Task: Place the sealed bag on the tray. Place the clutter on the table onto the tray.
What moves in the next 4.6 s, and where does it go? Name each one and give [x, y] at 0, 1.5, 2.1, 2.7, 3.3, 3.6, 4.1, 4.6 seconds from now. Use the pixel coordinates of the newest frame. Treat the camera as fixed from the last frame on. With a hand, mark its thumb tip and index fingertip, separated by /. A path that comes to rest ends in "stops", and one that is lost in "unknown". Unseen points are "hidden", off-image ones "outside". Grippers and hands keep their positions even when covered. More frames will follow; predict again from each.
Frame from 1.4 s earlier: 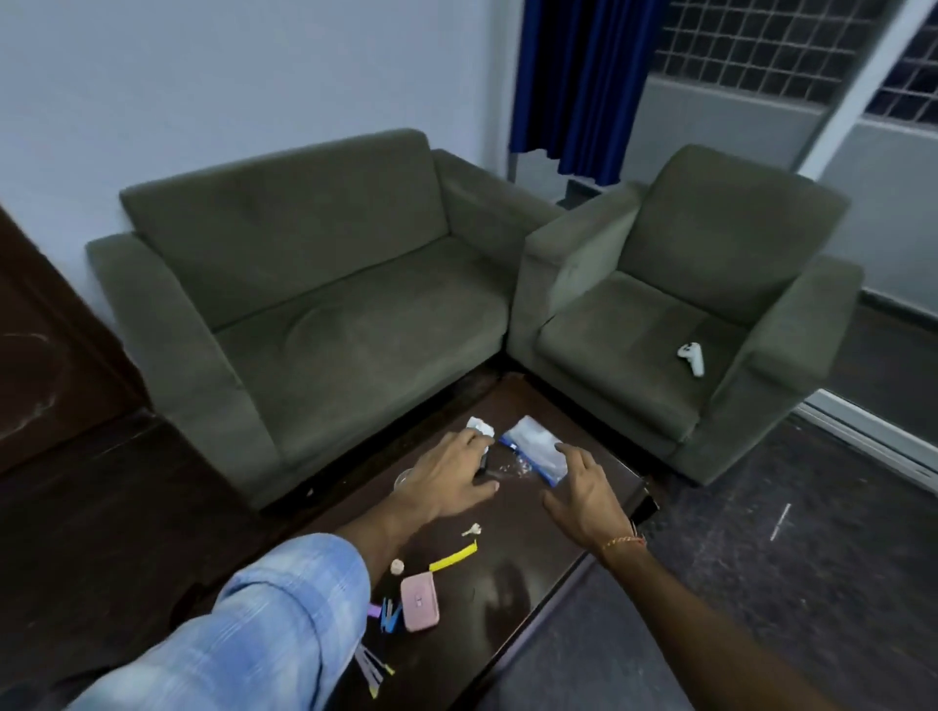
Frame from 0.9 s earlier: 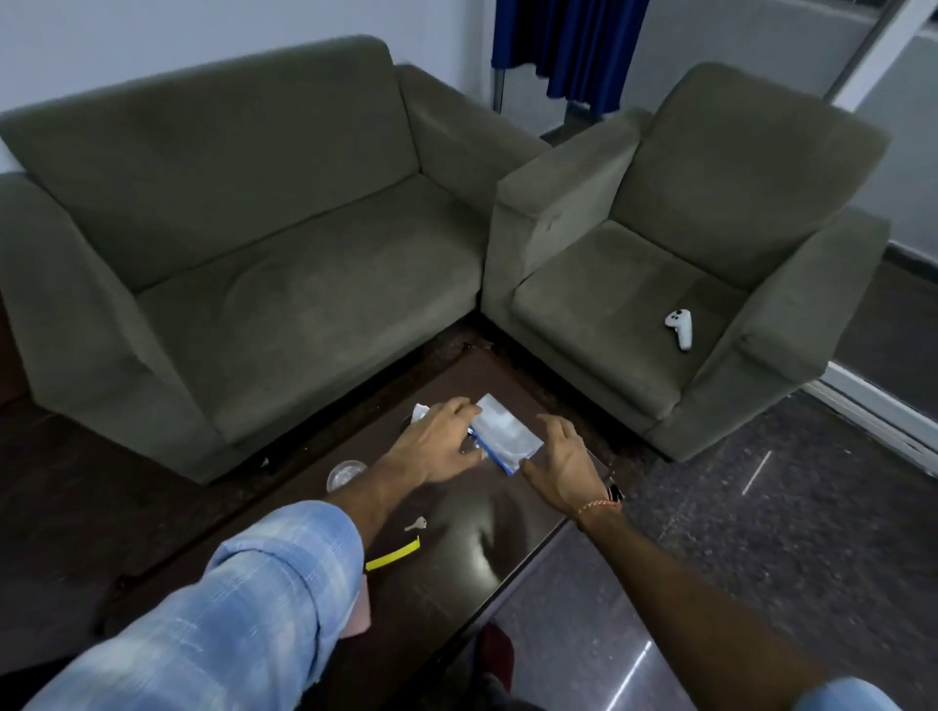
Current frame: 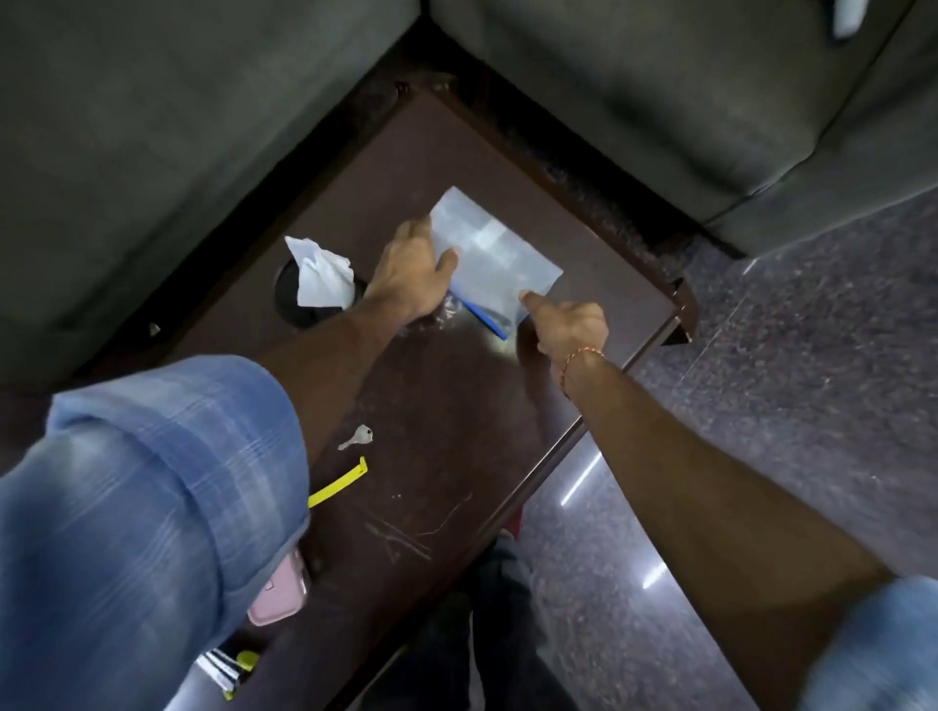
clear zip bag with blue seal: [492, 259] outside hidden outside outside outside outside outside
left hand: [449, 249]/[424, 218] outside unknown
right hand: [523, 287]/[546, 314] outside/[37, 257] outside outside outside outside outside outside

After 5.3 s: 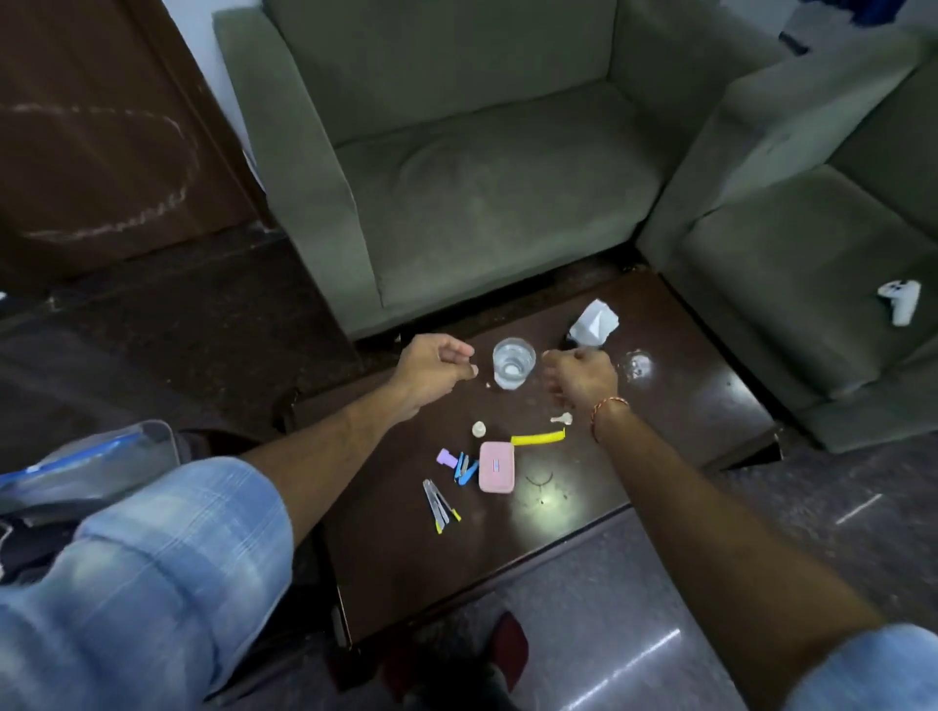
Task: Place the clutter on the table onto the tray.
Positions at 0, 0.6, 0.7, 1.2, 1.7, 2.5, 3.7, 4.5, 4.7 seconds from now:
small pink box: [497, 466] [495, 462] [495, 462] [497, 448] [428, 406] [78, 427] [150, 473] stops
small blue stapler: [466, 469] [467, 469] [468, 470] [462, 458] [378, 415] outside [56, 518] outside outside
left hand: [475, 374]/[471, 359] [465, 484]/[460, 471] [469, 483]/[458, 472] [467, 468]/[452, 466] [367, 432]/[365, 417] outside [59, 522]/[65, 512] outside outside
right hand: [545, 359]/[546, 371] [466, 484]/[509, 450] [468, 482]/[510, 447] [476, 470]/[511, 433] [408, 440]/[441, 390] [78, 470]/[76, 407] [165, 490]/[144, 455] [128, 465]/[115, 437] [85, 445]/[71, 388]

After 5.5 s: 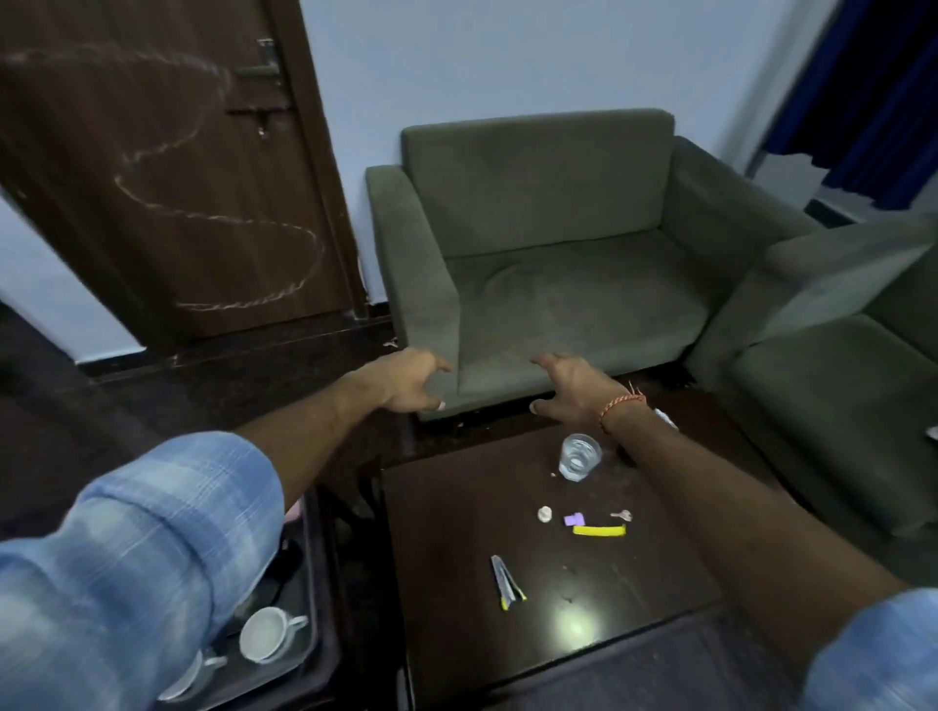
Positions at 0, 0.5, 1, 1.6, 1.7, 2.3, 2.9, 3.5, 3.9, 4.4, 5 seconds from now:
small white knob-shaped piece: [545, 513] [545, 513] [545, 513] [548, 518] [549, 507] [515, 428] [204, 479] [173, 541] [201, 538] [186, 538] hidden
yellow plastic strip: [599, 531] [599, 531] [599, 531] [590, 533] [594, 522] [568, 438] [285, 462] [251, 507] [262, 512] [262, 506] [278, 506]
left hand: [446, 405]/[451, 365] [556, 475]/[564, 448] [536, 534]/[554, 498] [548, 513]/[549, 507] [549, 505]/[552, 498] [512, 434]/[519, 423] [199, 489]/[214, 475] [176, 548]/[179, 549] [198, 541]/[203, 537] [182, 534]/[193, 506] [280, 375]/[281, 323]
right hand: [534, 408]/[538, 357] [628, 469]/[618, 444] [612, 537]/[604, 524] [607, 533]/[602, 532] [613, 523]/[607, 522] [578, 444]/[574, 438] [291, 462]/[292, 456] [249, 508]/[256, 504] [258, 516]/[264, 504] [275, 501]/[277, 480] [376, 367]/[385, 336]

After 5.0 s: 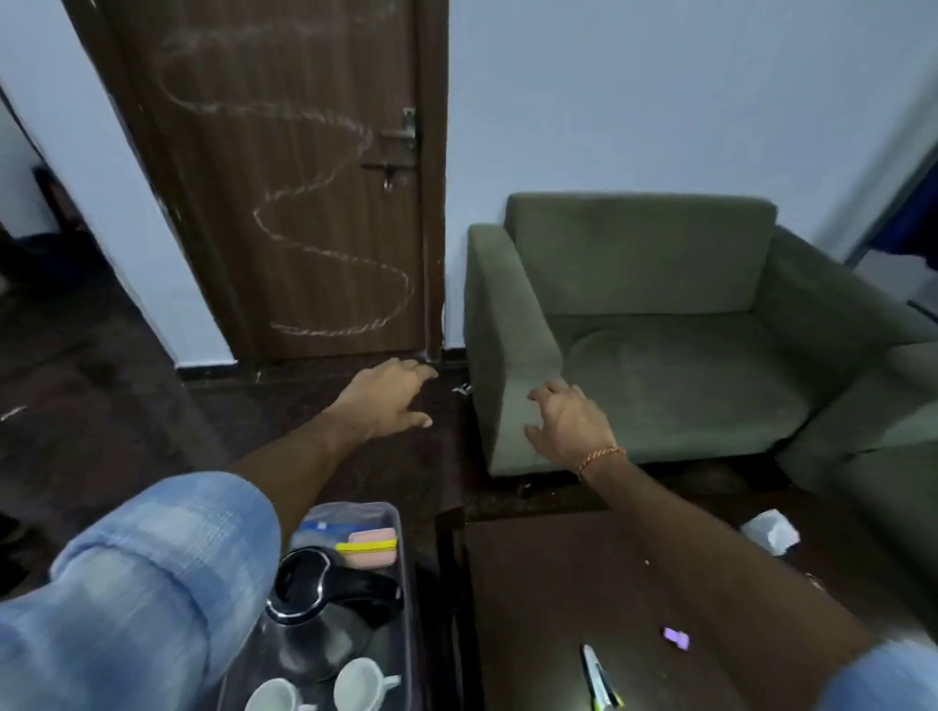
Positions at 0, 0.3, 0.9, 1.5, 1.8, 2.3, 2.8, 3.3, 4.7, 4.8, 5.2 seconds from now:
metal stapler with yellow tips: [598, 679] [598, 679] [598, 679] [598, 679] [610, 703] [621, 661] [626, 521] [529, 408] [295, 564] stops
small purple cap: [676, 638] [676, 638] [676, 638] [676, 638] [674, 643] [681, 643] [688, 515] [604, 405] hidden hidden [326, 548]
left hand: [436, 420]/[439, 368] [588, 421]/[586, 359] [692, 545]/[699, 500] [605, 698]/[628, 665] [587, 692]/[610, 682] [603, 658]/[612, 637] [611, 535]/[618, 507] [518, 419]/[523, 389] [276, 560]/[292, 544] [275, 563]/[292, 547] [277, 544]/[296, 525]
right hand: [531, 425]/[538, 394] [689, 429]/[698, 395] [786, 554]/[801, 512] [693, 648]/[694, 607] [680, 664]/[677, 641] [685, 640]/[687, 643] [695, 528]/[690, 520] [613, 402]/[614, 404] [317, 546]/[323, 545] [320, 547]/[321, 542] [334, 521]/[326, 512]

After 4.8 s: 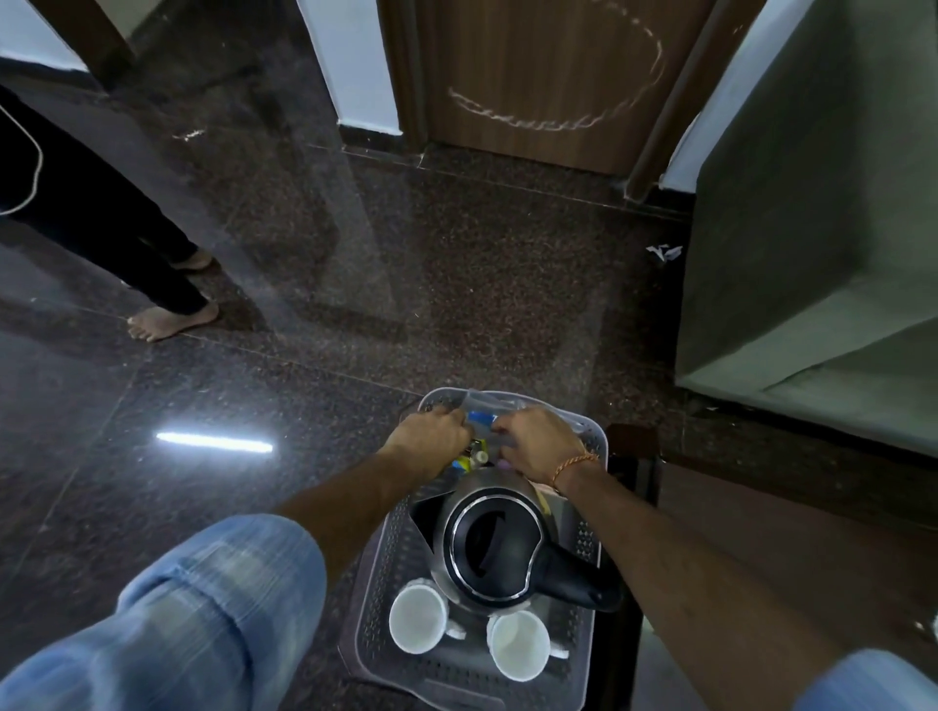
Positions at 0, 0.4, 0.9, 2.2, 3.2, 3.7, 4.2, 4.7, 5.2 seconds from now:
small silver key: outside outside outside outside outside outside outside [646, 469] hidden
left hand: [439, 440]/[459, 425] [451, 430]/[475, 411] [700, 411]/[728, 360] outside outside outside [880, 682]/[863, 561] [577, 545]/[553, 445] [594, 518]/[566, 429]
right hand: [500, 450]/[498, 439] [531, 435]/[518, 413] [778, 464]/[783, 444] outside outside outside outside [677, 485]/[659, 481] [594, 459]/[585, 462]

